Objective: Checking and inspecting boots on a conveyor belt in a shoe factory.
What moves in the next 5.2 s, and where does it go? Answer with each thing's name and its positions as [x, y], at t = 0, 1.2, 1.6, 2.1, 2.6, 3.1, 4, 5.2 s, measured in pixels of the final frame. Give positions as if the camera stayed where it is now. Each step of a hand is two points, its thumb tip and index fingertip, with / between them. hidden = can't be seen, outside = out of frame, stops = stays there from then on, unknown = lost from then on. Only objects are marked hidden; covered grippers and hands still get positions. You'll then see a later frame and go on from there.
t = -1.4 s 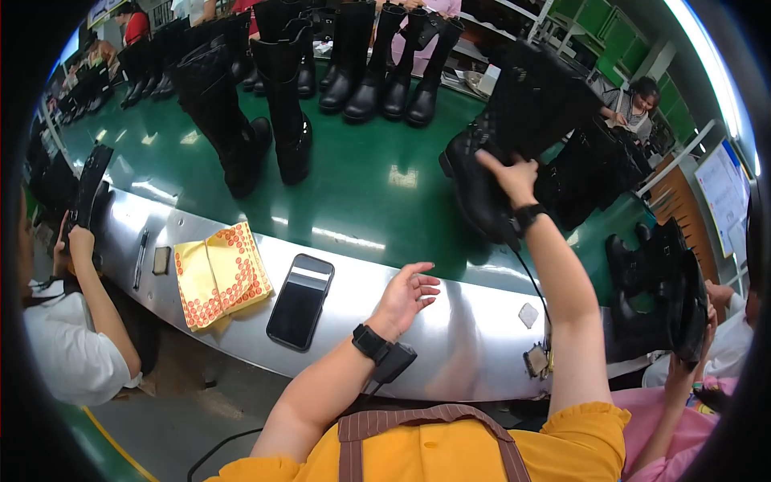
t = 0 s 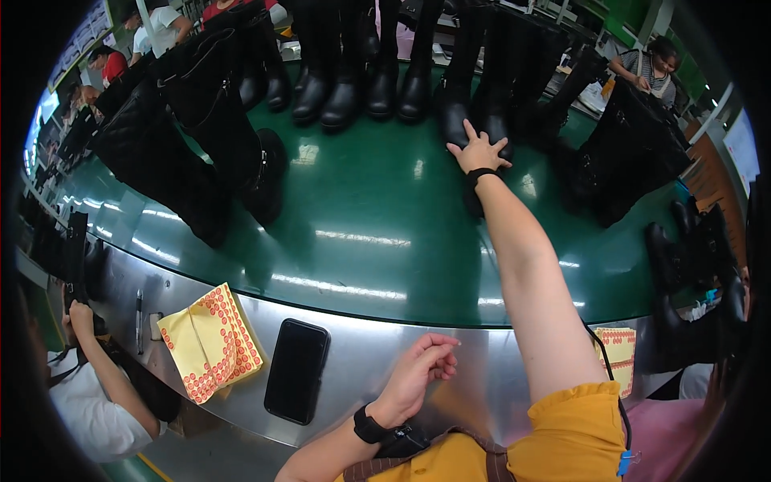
tall black buckled boot: [459, 82] [449, 88] [450, 91] [449, 86] [453, 88] [451, 87] [445, 82] [438, 108]
tall black buckled boot: [496, 84] [489, 87] [490, 85] [487, 90] [487, 90] [487, 90] [483, 87] [454, 149]
left hand: [445, 346]/[454, 344] [449, 349]/[456, 345] [453, 347]/[459, 344] [459, 352]/[463, 347] [460, 353]/[463, 348] [464, 355]/[466, 350] [467, 351]/[470, 343] [445, 321]/[458, 325]
right hand: [451, 149]/[466, 122] [454, 137]/[462, 127] [478, 144]/[479, 132] [448, 135]/[454, 120] [441, 136]/[445, 123] [433, 132]/[442, 120] [490, 147]/[494, 142] [447, 164]/[444, 180]

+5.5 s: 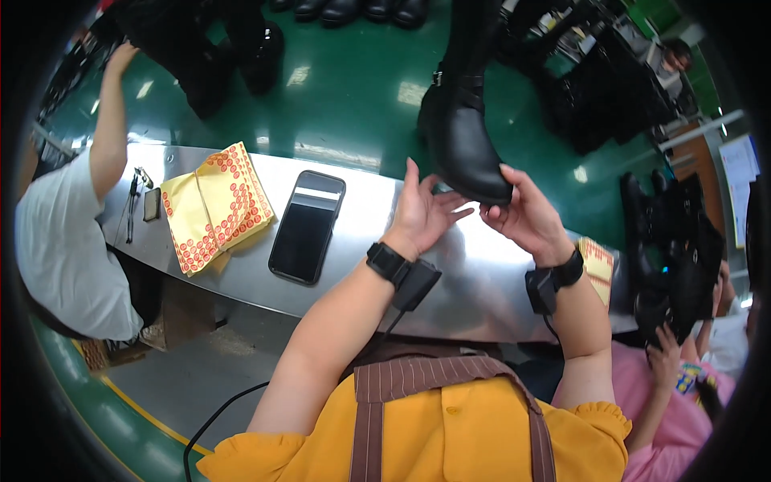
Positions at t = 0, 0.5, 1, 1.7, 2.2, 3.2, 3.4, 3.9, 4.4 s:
tall black buckled boot: [461, 87] [492, 161] [487, 160] [500, 161] [514, 154] [538, 180] [536, 179] [530, 175] [483, 147]
metal thread snips: hidden [575, 288] [565, 293] [566, 297] [579, 298] [516, 201] [515, 200] [591, 216] [577, 253]
left hand: [409, 158]/[452, 174] [445, 180]/[488, 198] [434, 175]/[480, 190] [444, 173]/[495, 190] [440, 171]/[489, 178] [466, 187]/[468, 169] unknown
right hand: [505, 164]/[483, 182] [579, 281]/[579, 278] [563, 317]/[567, 308] [563, 318]/[576, 301] [590, 312]/[588, 310] [521, 218]/[538, 232] [520, 219]/[538, 233] [593, 238]/[593, 254] [583, 272]/[576, 261]

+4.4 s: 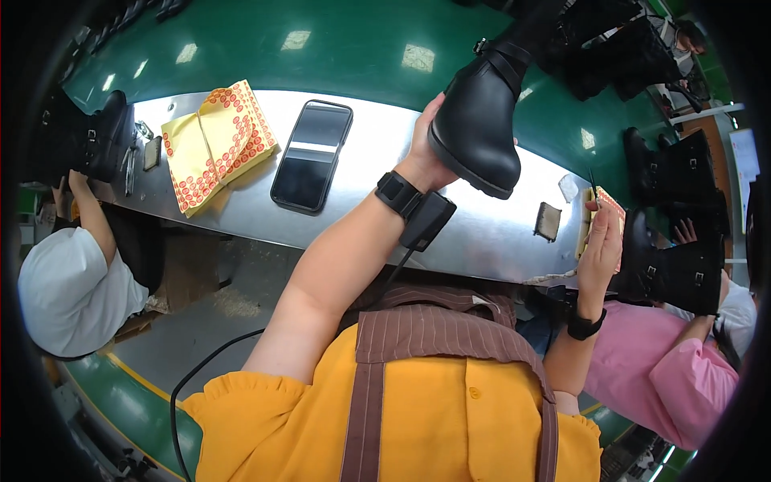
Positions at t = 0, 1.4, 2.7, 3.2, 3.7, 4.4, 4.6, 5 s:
tall black buckled boot: [496, 72] [504, 82] [589, 71] [548, 12] outside outside outside outside
metal thread snips: [594, 193] hidden [576, 219] stops
brown rubber cleaning block: [548, 221] [563, 207] [561, 226] stops
left hand: [450, 91]/[499, 102] [432, 88]/[464, 87] [443, 94]/[488, 104] [493, 122]/[458, 93] outside outside outside [497, 54]/[483, 42]
right hand: [602, 212]/[593, 203] [545, 204]/[567, 216] [519, 186]/[482, 177] [544, 153]/[534, 126] [503, 157]/[486, 158] [494, 167]/[485, 166] [494, 166]/[486, 165] [493, 157]/[484, 157]

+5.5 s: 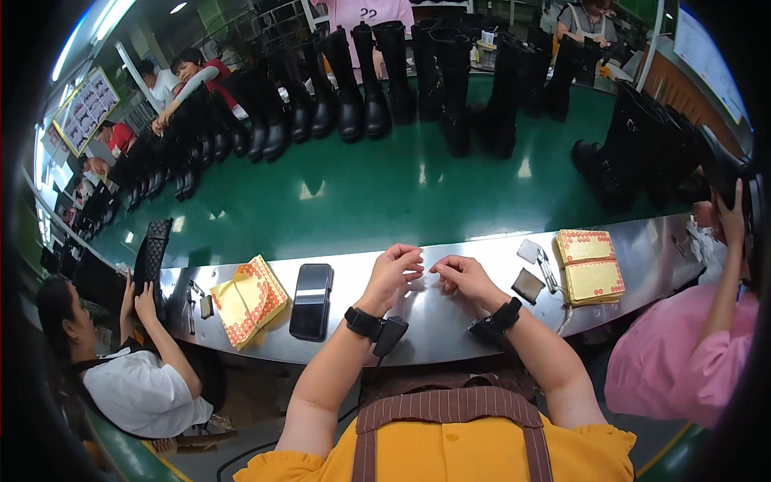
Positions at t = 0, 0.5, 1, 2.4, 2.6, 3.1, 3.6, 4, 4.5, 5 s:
tall black quilted boot: [453, 94] [453, 94] [453, 94] [457, 110] [452, 187] [423, 233] [401, 225] [396, 228] [365, 200] [365, 244]
tall black quilted boot: [505, 100] [505, 100] [505, 100] [496, 123] [517, 191] [538, 239] [538, 239] [538, 239] [526, 223] [517, 213]
left hand: [416, 251]/[417, 251] [405, 253]/[409, 252] [407, 255]/[413, 253] [420, 260]/[423, 258] [412, 246]/[430, 241] [396, 270]/[440, 274] [377, 267]/[426, 268] [378, 269]/[422, 272] [376, 278]/[409, 280] [388, 306]/[366, 286]
right hand: [437, 268]/[434, 274] [436, 277]/[433, 280] [434, 280]/[432, 278] [481, 53]/[493, 43] [494, 70]/[519, 68] [633, 267]/[637, 176] [592, 327]/[597, 317] [542, 312]/[579, 281] [497, 301]/[531, 264] [496, 301]/[530, 264]

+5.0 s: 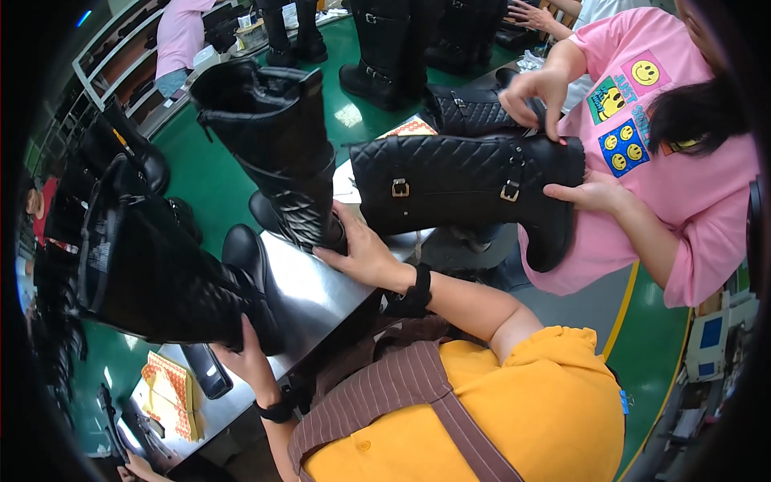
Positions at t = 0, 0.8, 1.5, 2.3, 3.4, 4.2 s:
tall black quilted boot: [187, 283] [165, 317] [151, 314] stops
tall black quilted boot: [287, 163] [327, 159] [265, 192] [285, 177] [300, 170] [299, 172]
left hand: [241, 320]/[216, 316] [206, 331]/[196, 324] [253, 336]/[222, 321] [230, 129]/[247, 144] [279, 182]/[278, 195] [291, 201]/[288, 209]
right hand: [319, 253]/[330, 198] [324, 249]/[326, 222] [318, 230]/[376, 110] [305, 169]/[292, 109] [305, 123]/[315, 99] [317, 172]/[316, 120]

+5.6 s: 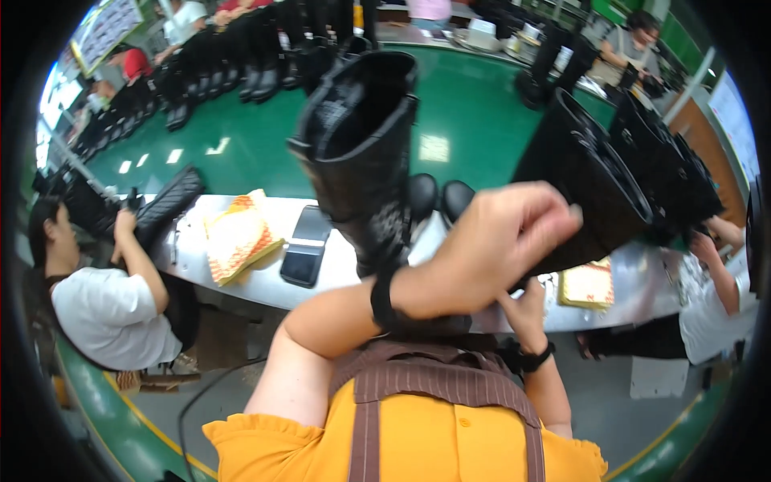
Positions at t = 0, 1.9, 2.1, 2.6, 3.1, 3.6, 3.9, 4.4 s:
tall black quilted boot: [367, 187] [358, 187] [355, 178] [377, 207] [362, 216] [363, 230] [365, 235] [343, 234]
tall black quilted boot: [566, 193] [547, 226] [541, 202] [549, 226] [551, 227] [524, 224] [518, 227] [518, 227]
left hand: [573, 219]/[569, 225] [398, 276]/[382, 247] [407, 259]/[393, 234] [420, 229]/[445, 220] [436, 247]/[441, 230] [431, 252]/[432, 237] [428, 254]/[426, 237] [417, 252]/[414, 237]
right hand: [493, 285]/[509, 263] [501, 291]/[512, 271] [497, 268]/[500, 250] [549, 254]/[528, 241] [534, 252]/[521, 248] [548, 244]/[537, 255] [552, 281]/[555, 276] [543, 262]/[544, 259]

